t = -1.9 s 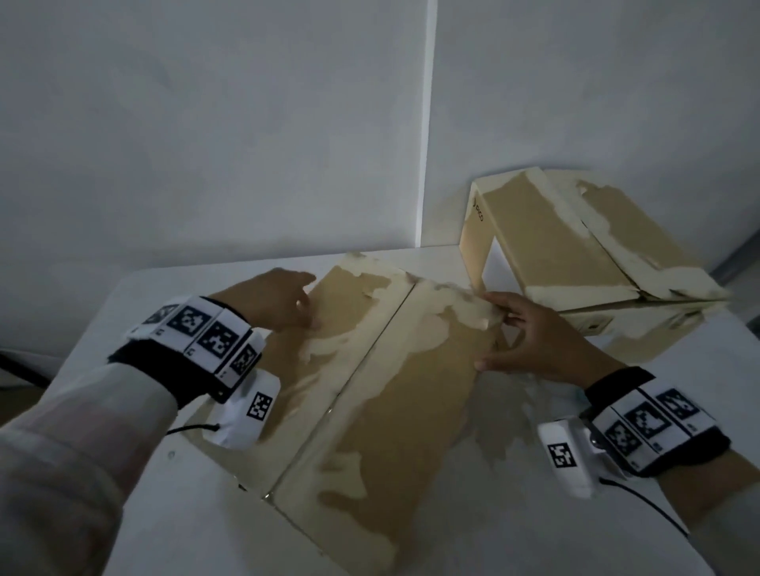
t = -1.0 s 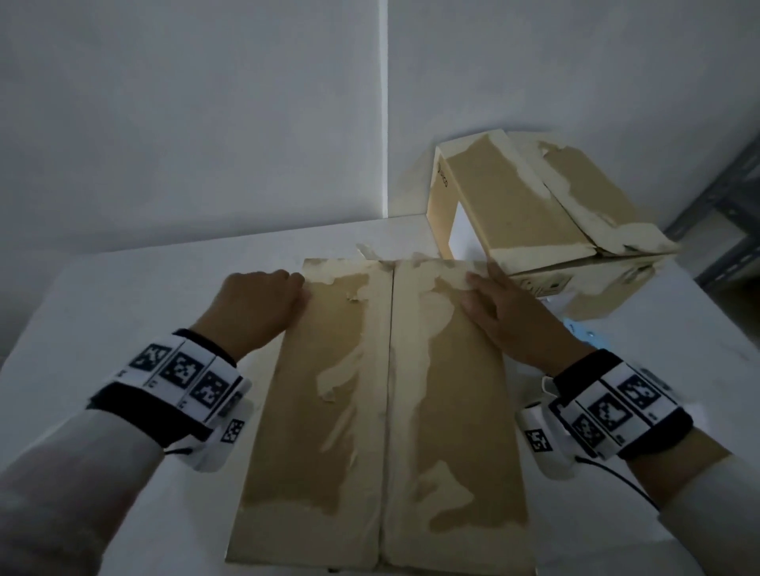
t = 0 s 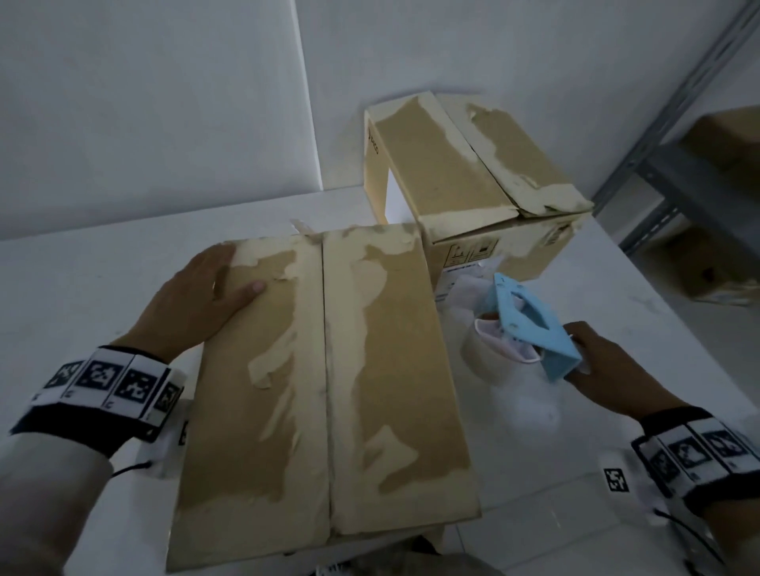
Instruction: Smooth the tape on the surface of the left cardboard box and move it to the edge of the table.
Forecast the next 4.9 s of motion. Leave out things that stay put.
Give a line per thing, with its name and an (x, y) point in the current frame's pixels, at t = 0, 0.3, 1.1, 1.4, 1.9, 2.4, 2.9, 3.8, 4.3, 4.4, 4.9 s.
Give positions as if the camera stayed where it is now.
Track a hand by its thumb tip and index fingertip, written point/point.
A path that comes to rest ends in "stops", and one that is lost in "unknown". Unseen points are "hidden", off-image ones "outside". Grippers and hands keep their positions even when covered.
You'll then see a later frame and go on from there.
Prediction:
blue and white tape dispenser: (522, 329) (504, 264) (375, 122) (308, 85) (290, 96) (288, 141) (311, 153) (338, 180) (339, 186) stops
left hand: (263, 279)/(242, 244) (277, 270)/(246, 233) (260, 272)/(259, 228) (213, 170)/(241, 201) (231, 178)/(249, 187) (243, 207)/(244, 198) (246, 199)/(247, 192) (195, 222)/(196, 236) (205, 230)/(209, 244) (207, 234)/(210, 246) (228, 258)/(232, 266)
right hand: (557, 370)/(554, 341) (533, 308)/(538, 291) (408, 187)/(414, 193) (354, 164)/(358, 162) (337, 176)/(339, 175) (343, 208)/(343, 192) (344, 208)/(345, 180) (364, 223)/(368, 203) (375, 229)/(370, 207) stops

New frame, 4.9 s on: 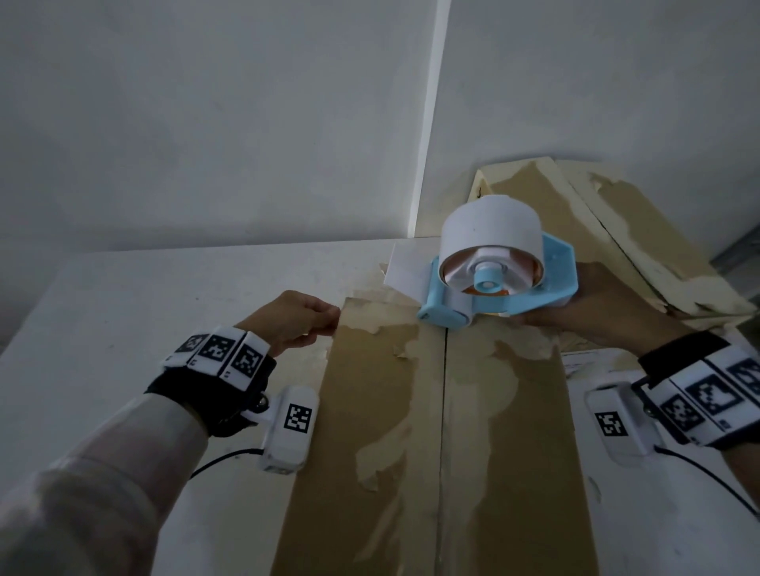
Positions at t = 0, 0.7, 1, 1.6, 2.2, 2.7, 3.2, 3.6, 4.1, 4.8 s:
closed cardboard box with torn surface: (442, 449) (442, 449) (442, 449) (410, 460) (314, 479) (288, 500) (297, 492) stops
blue and white tape dispenser: (490, 273) (492, 270) (492, 274) (510, 292) (430, 331) (418, 331) (514, 351) (611, 404) (620, 429) (603, 441)
left hand: (339, 310)/(342, 320) (328, 325)/(330, 343) (361, 320)/(342, 319) (348, 311)/(346, 296) (309, 318)/(289, 320) (366, 364)/(321, 296) (366, 370)/(321, 298) (370, 368)/(323, 297) (460, 432)/(447, 342) (465, 457)/(448, 359)
right hand: (509, 314)/(509, 292) (508, 313)/(511, 297) (507, 315)/(515, 302) (509, 341)/(505, 316) (440, 372)/(441, 335) (440, 367)/(450, 356) (528, 398)/(532, 385) (606, 460)/(647, 479) (606, 475)/(636, 486) (602, 487)/(643, 498)

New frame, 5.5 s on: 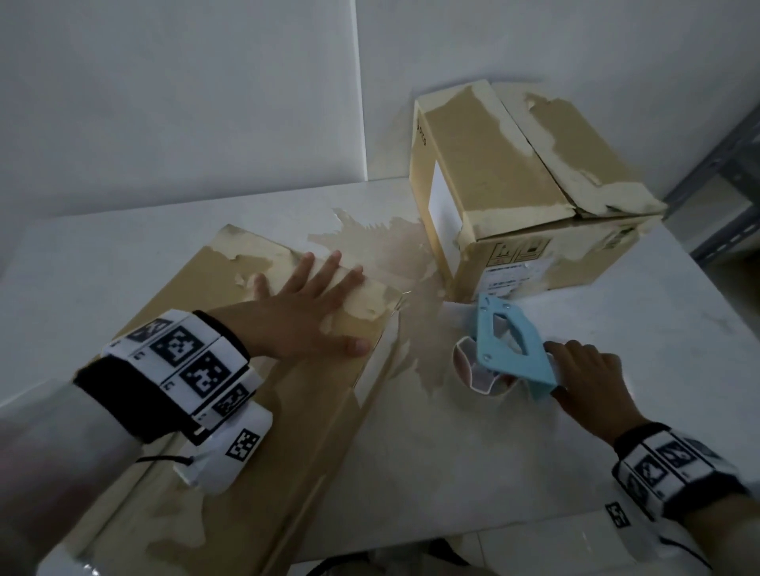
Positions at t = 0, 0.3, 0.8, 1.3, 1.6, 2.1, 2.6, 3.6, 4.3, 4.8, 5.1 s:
closed cardboard box with torn surface: (232, 398) (227, 392) (256, 381) (277, 381) (307, 383) (315, 388) (324, 388) (328, 369) (321, 357) (268, 292) (238, 274)
blue and white tape dispenser: (505, 350) (502, 362) (422, 325) stops
left hand: (378, 350)/(364, 264) (330, 312)/(333, 255) (298, 285)/(300, 243) (298, 289)/(285, 250) (309, 278)/(270, 249) (261, 252)/(242, 251) (255, 250)/(244, 250) (227, 255)/(227, 218) (178, 337)/(184, 264) (208, 394)/(196, 310) (161, 354)/(154, 271)
right hand: (561, 414)/(551, 363) (574, 432)/(551, 376) (310, 307)/(327, 291) (323, 292)/(353, 272) (344, 264)/(377, 264) (372, 263)/(408, 264) (371, 258)/(385, 255) (378, 249)/(386, 225) (329, 311)/(356, 256) (267, 225)/(294, 197) (230, 286)/(264, 230)

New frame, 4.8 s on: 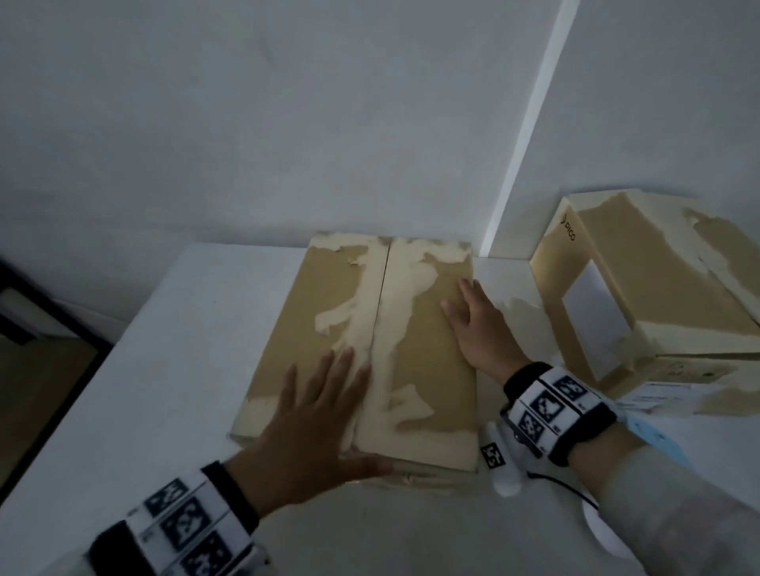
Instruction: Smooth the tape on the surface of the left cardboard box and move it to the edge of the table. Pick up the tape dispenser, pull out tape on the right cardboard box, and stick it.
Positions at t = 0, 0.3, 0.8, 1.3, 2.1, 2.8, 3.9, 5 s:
closed cardboard box with torn surface: (370, 344) (344, 320) (234, 292) (187, 281) (224, 278) stops
blue and white tape dispenser: (653, 442) (653, 442) (653, 442) (653, 442) (653, 442) (671, 500) outside hidden
cardboard box with loose flaps and labels: (665, 297) (665, 297) (665, 297) (665, 297) (665, 297) (665, 297) (674, 307) (617, 365)
left hand: (396, 469)/(365, 369) (361, 417)/(333, 323) (229, 319)/(212, 279) (179, 299)/(163, 269) (468, 362)/(453, 323) (621, 362)/(607, 320) (661, 311)/(635, 277) (558, 314)/(502, 262)
right hand: (440, 299)/(459, 274) (404, 353)/(432, 302) (276, 295)/(304, 264) (209, 290)/(254, 256) (522, 395)/(530, 351) outside/(675, 519) outside unknown

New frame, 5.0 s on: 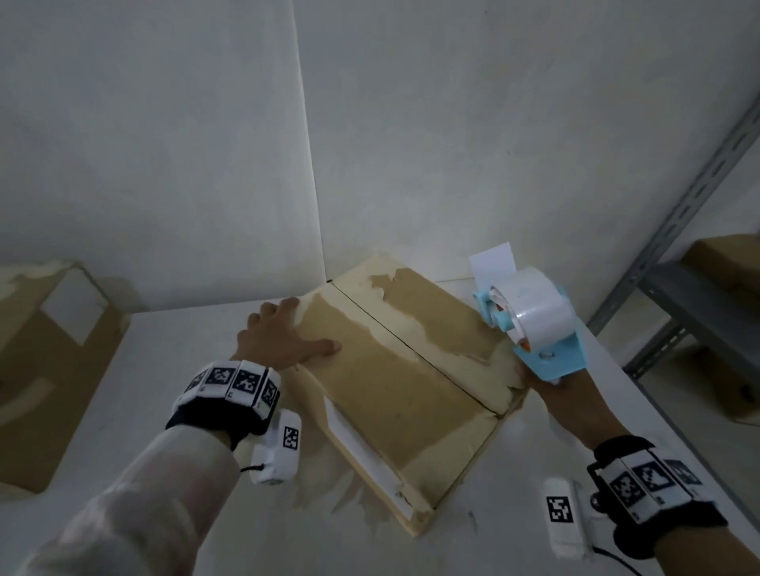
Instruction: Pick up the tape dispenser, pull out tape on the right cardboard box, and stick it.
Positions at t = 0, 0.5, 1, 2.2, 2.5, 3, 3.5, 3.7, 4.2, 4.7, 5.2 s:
blue and white tape dispenser: hidden (522, 354) (570, 293) (356, 254) (327, 259) (276, 291) (311, 315) (316, 315) (292, 322) (298, 319) (304, 303)
cardboard box with loose flaps and labels: (398, 380) (382, 440) (391, 446) (355, 437) stops
left hand: (338, 343)/(294, 301) (290, 441)/(248, 371) (315, 406)/(315, 369) (301, 292)/(311, 304) (292, 293)/(295, 294) (265, 312)/(264, 308) (245, 326)/(245, 325) (257, 327)/(260, 328) (260, 338)/(266, 338) (259, 352)/(263, 343) (267, 381)/(266, 331)

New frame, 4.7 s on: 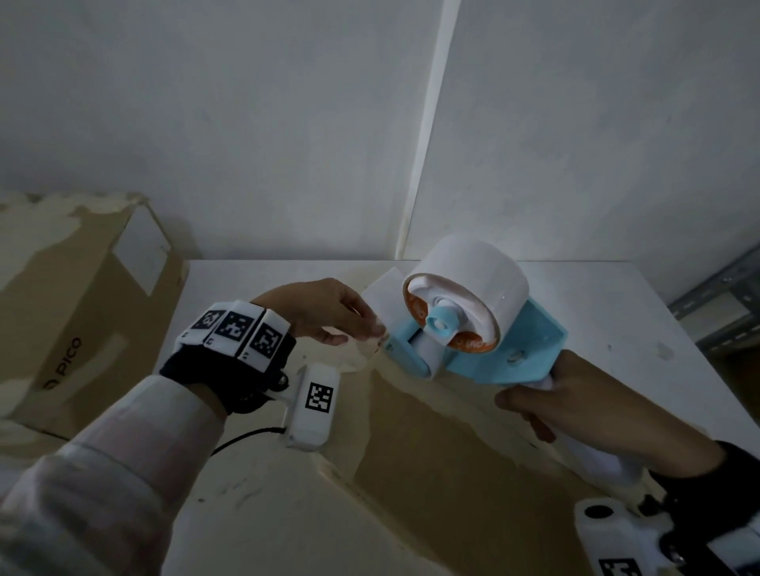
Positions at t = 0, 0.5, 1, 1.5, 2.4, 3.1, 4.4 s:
blue and white tape dispenser: (465, 318) (489, 302) (462, 321) (456, 330) (458, 334) (449, 329) (556, 404)
left hand: (376, 337)/(376, 326) (390, 374)/(378, 311) (383, 371)/(373, 315) (363, 324)/(364, 332) (375, 363)/(368, 371) (393, 399)/(391, 360) (389, 362)/(388, 327)
right hand: (492, 393)/(508, 409) (506, 381)/(534, 406) (490, 397)/(512, 415) (488, 404)/(499, 408) (483, 405)/(494, 404) (479, 398)/(499, 410) (592, 471)/(636, 498)

